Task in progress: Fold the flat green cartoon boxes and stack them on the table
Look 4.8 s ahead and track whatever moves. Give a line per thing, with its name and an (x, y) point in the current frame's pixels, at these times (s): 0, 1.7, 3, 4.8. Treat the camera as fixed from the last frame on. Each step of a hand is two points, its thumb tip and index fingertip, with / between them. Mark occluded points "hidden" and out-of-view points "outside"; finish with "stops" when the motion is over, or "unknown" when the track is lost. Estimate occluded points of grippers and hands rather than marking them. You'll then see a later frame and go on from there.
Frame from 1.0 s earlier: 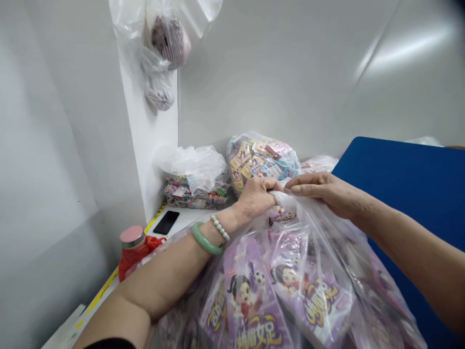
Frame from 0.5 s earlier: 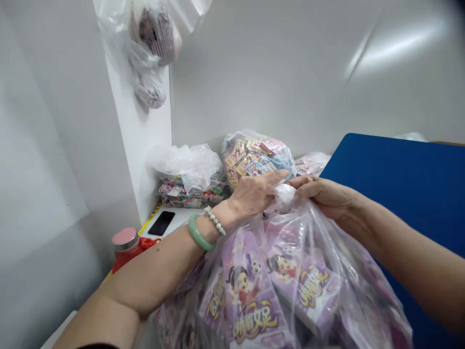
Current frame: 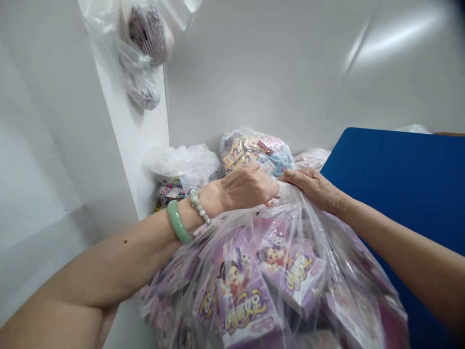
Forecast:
large clear bag of purple cartoon boxes: (276, 276) (264, 264) (287, 271) (265, 273)
left hand: (269, 188)/(262, 198) (250, 175)/(245, 188) (298, 189)/(278, 197) (257, 204)/(258, 207)
right hand: (281, 170)/(286, 191) (282, 173)/(297, 182) (285, 168)/(284, 172) (260, 188)/(258, 191)

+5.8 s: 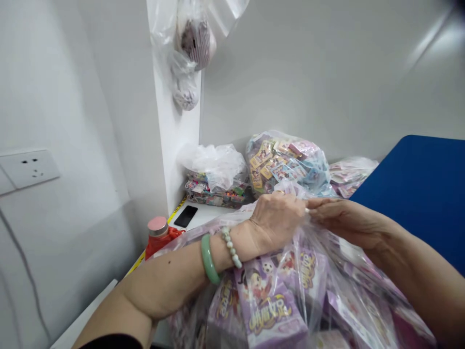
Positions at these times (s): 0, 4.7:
large clear bag of purple cartoon boxes: (294, 286) (332, 237)
left hand: (296, 211)/(293, 214) (273, 46)/(276, 40)

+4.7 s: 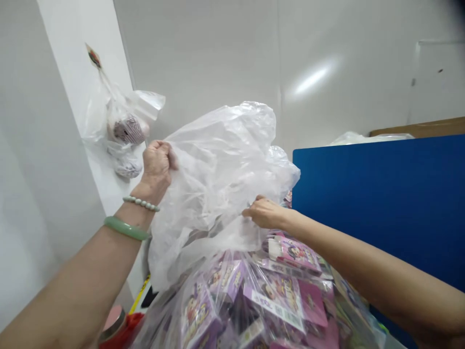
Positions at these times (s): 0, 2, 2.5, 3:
empty translucent white plastic bag: (218, 179) (294, 224) hidden hidden

